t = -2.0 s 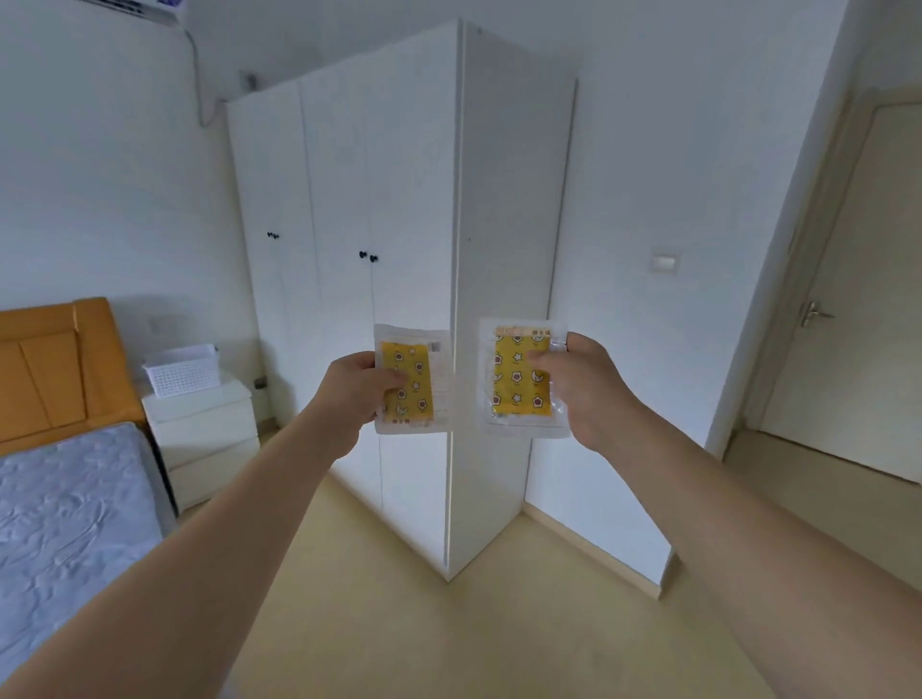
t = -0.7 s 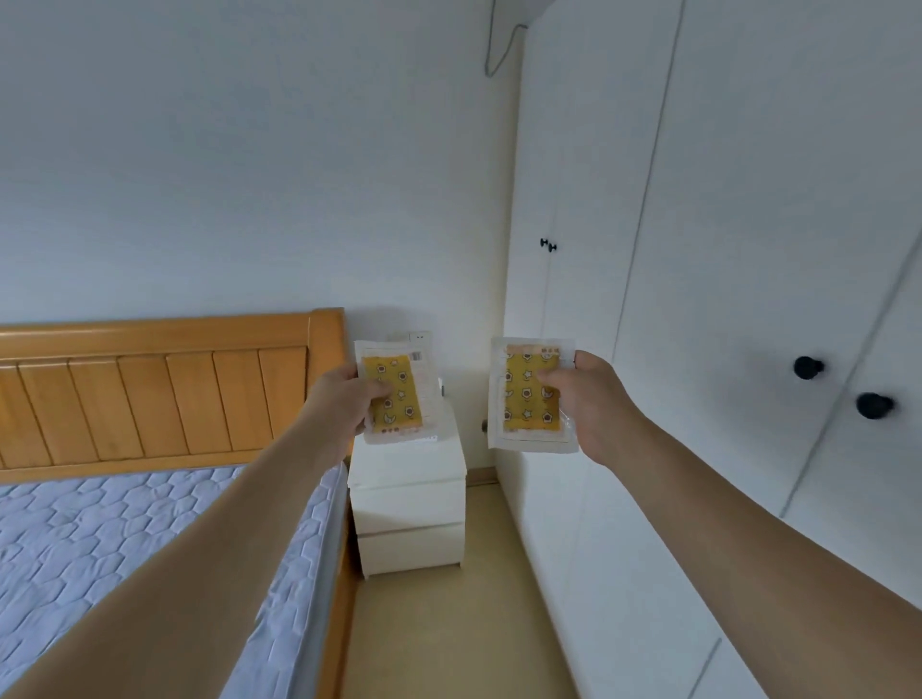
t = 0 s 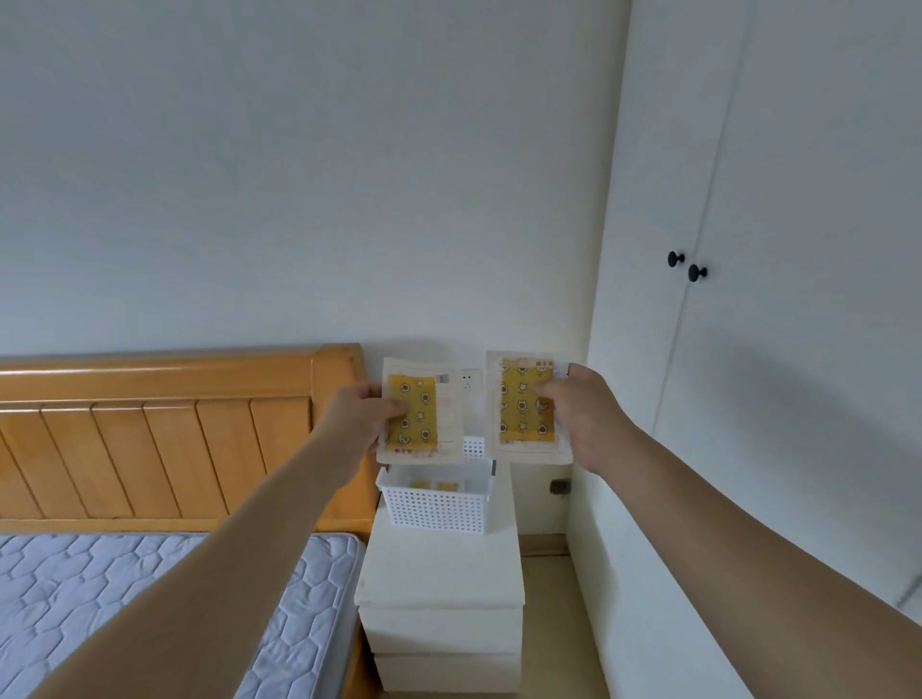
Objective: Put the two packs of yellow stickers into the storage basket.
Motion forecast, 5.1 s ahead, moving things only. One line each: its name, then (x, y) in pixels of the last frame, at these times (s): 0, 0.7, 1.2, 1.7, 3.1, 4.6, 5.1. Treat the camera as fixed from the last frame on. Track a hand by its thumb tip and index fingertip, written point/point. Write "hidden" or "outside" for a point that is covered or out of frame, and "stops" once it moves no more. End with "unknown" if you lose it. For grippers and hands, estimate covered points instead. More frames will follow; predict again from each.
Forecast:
yellow sticker pack in clear wrapper: (419, 412) (436, 418) (466, 485) (471, 490) (466, 490) hidden hidden
yellow sticker pack in clear wrapper: (527, 405) (484, 395) (503, 433) (503, 443) (412, 505) hidden hidden
left hand: (407, 405)/(402, 394) (433, 416)/(432, 417) (462, 481)/(459, 482) (466, 486)/(462, 487) (385, 470)/(393, 473) (147, 394)/(106, 379) unknown
right hand: (534, 387)/(529, 375) (488, 387)/(487, 386) (506, 425)/(505, 422) (507, 435)/(507, 431) (427, 492)/(431, 485) (220, 379)/(200, 363) unknown

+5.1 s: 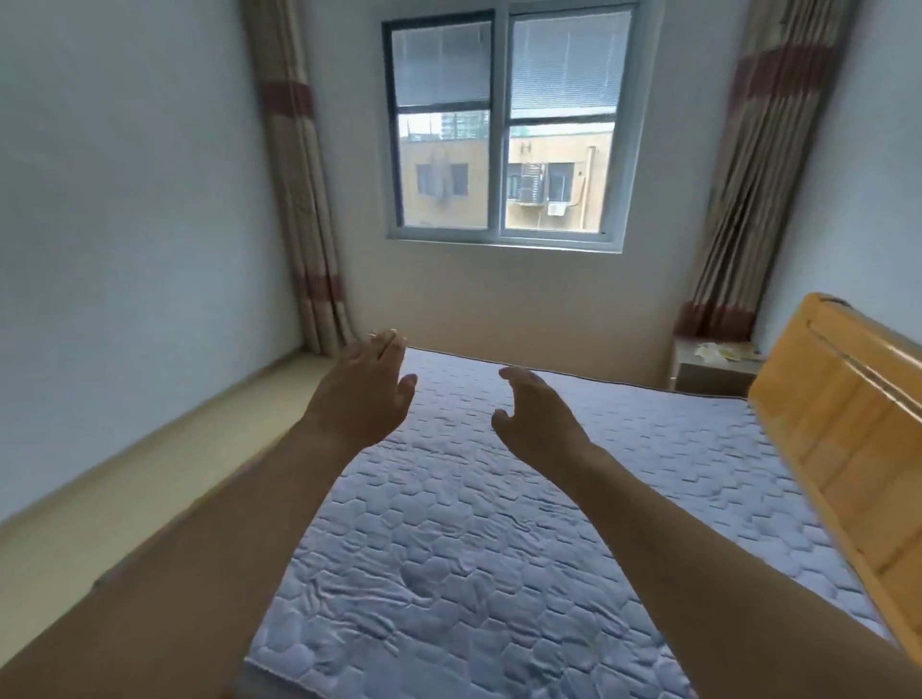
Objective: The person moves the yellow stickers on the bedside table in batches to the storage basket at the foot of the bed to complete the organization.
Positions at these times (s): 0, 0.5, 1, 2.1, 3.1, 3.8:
left hand: (409, 373)/(397, 339) outside outside outside (105, 206)/(110, 200) (235, 204)/(241, 197)
right hand: (498, 410)/(503, 365) (88, 373)/(93, 336) outside outside (127, 214)/(138, 209) (246, 211)/(254, 204)

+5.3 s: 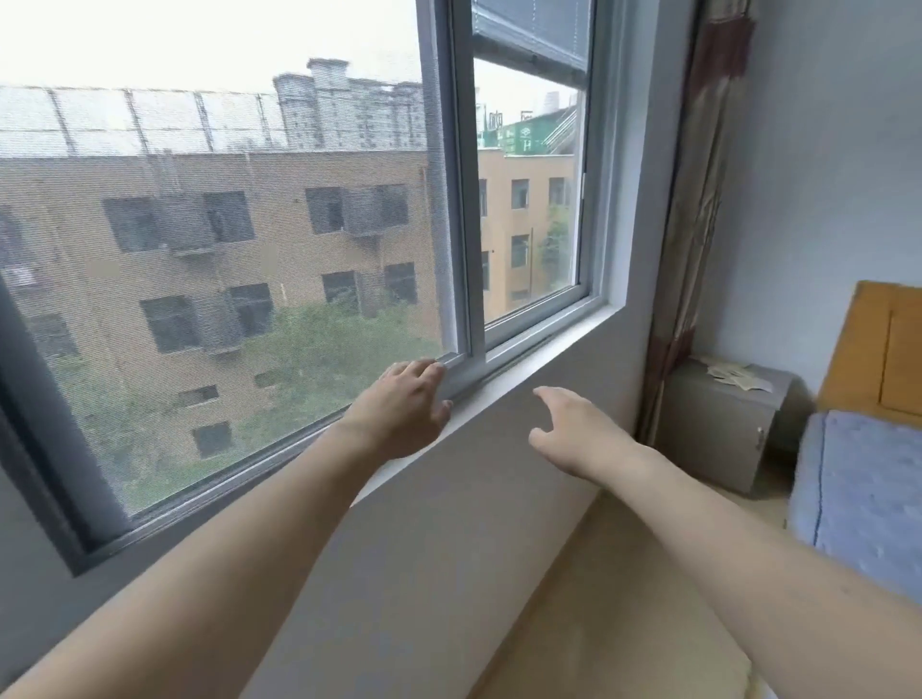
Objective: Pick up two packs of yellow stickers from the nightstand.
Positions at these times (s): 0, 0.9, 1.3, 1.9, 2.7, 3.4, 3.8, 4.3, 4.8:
yellow sticker pack in clear wrapper: hidden hidden hidden hidden (717, 364) (717, 364) (725, 357) (768, 308) (855, 267)
yellow sticker pack in clear wrapper: hidden hidden hidden hidden (737, 364) (737, 364) (741, 361) (791, 315) (866, 270)
left hand: (450, 397)/(443, 360) (654, 291)/(658, 279) (681, 284)/(681, 280) (733, 269)/(734, 265) (726, 306)/(720, 312) (721, 361)/(708, 357) (722, 354)/(721, 353) (765, 305)/(761, 304) (852, 260)/(857, 260)
right hand: (538, 428)/(538, 395) (716, 314)/(726, 303) (733, 303)/(740, 295) (764, 277)/(774, 271) (760, 302)/(765, 306) (736, 361)/(750, 367) (743, 361)/(747, 364) (796, 316)/(797, 318) (872, 272)/(877, 274)

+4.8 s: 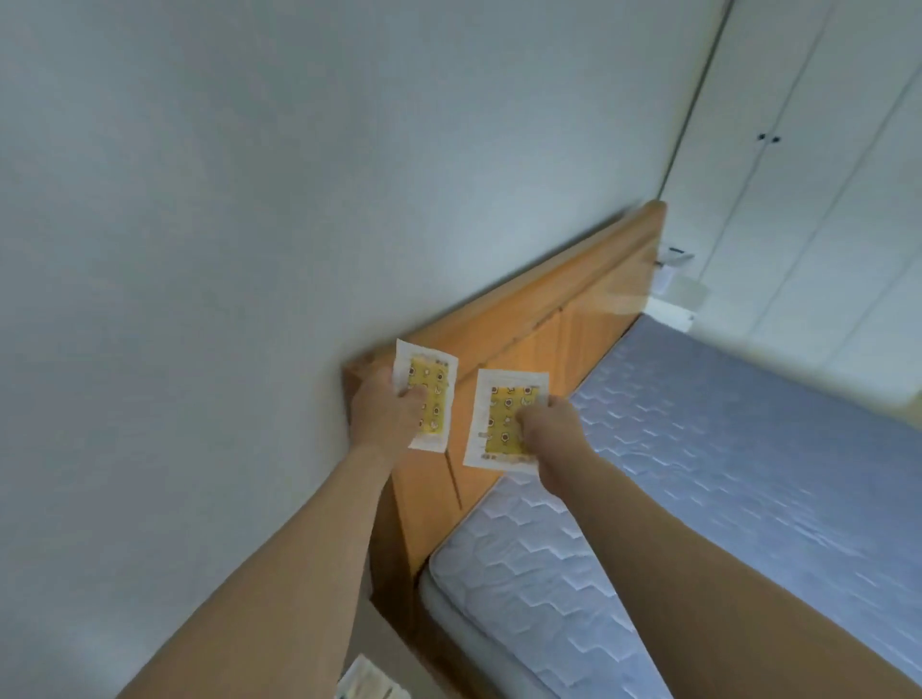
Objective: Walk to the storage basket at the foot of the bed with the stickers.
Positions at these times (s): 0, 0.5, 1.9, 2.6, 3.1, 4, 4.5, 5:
yellow sticker pack in clear wrapper: (426, 395) outside hidden hidden hidden hidden outside outside
yellow sticker pack in clear wrapper: (509, 421) outside hidden hidden hidden hidden hidden outside
left hand: (421, 385)/(418, 373) outside unknown
right hand: (526, 422)/(516, 410) outside unknown

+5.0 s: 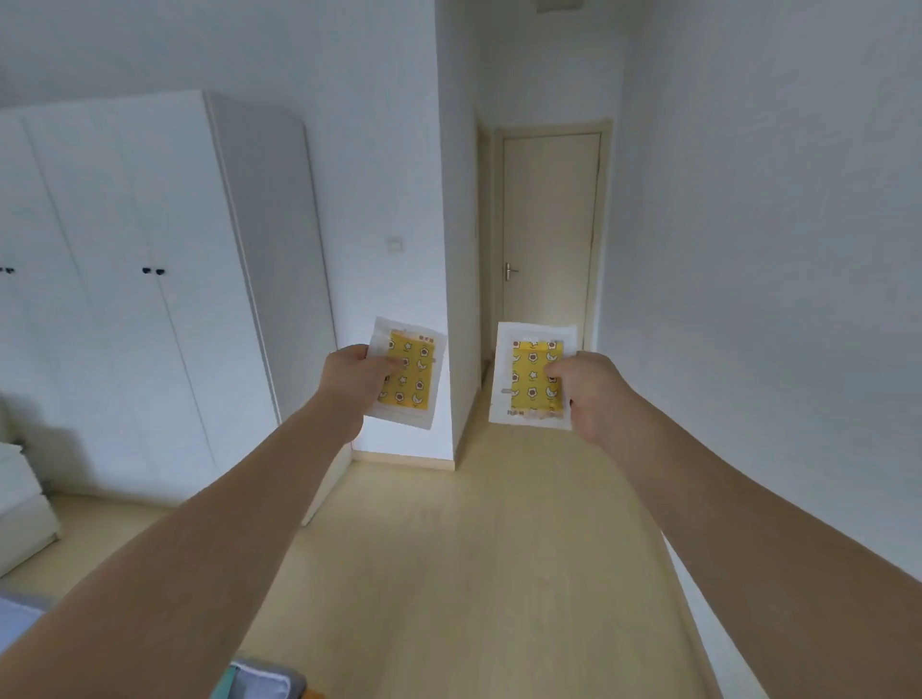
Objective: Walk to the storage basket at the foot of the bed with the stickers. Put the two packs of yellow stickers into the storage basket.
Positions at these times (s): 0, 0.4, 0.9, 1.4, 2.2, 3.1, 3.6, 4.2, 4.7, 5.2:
yellow sticker pack in clear wrapper: (408, 372) (320, 335) (233, 300) (160, 290) outside outside outside outside outside outside
yellow sticker pack in clear wrapper: (536, 376) (397, 329) (286, 295) (208, 287) (38, 293) outside outside outside outside outside
left hand: (405, 365)/(401, 355) (316, 330)/(314, 326) (230, 299)/(227, 296) (154, 291)/(150, 288) outside outside outside outside outside outside
right hand: (550, 377)/(542, 363) (404, 334)/(399, 328) (294, 301)/(287, 298) (215, 292)/(208, 289) (48, 299)/(39, 296) outside outside outside outside outside

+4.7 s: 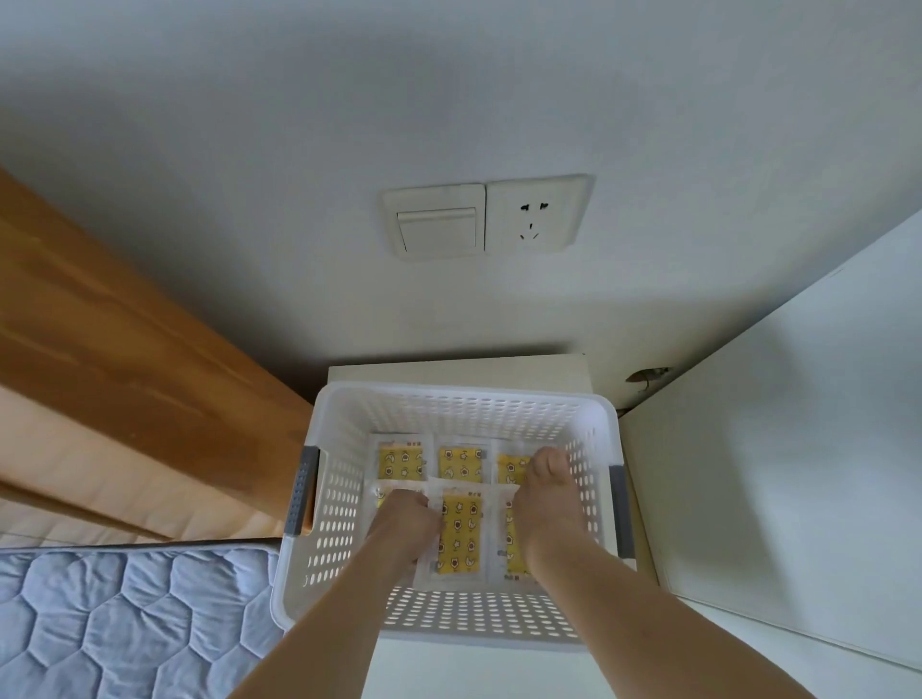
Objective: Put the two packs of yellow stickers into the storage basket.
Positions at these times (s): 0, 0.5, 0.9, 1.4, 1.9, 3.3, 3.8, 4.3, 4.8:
left hand: (438, 522)/(440, 527) (398, 497)/(404, 499) (113, 421)/(107, 337) unknown
right hand: (544, 524)/(552, 489) (542, 504)/(534, 444) (466, 463)/(429, 371) unknown

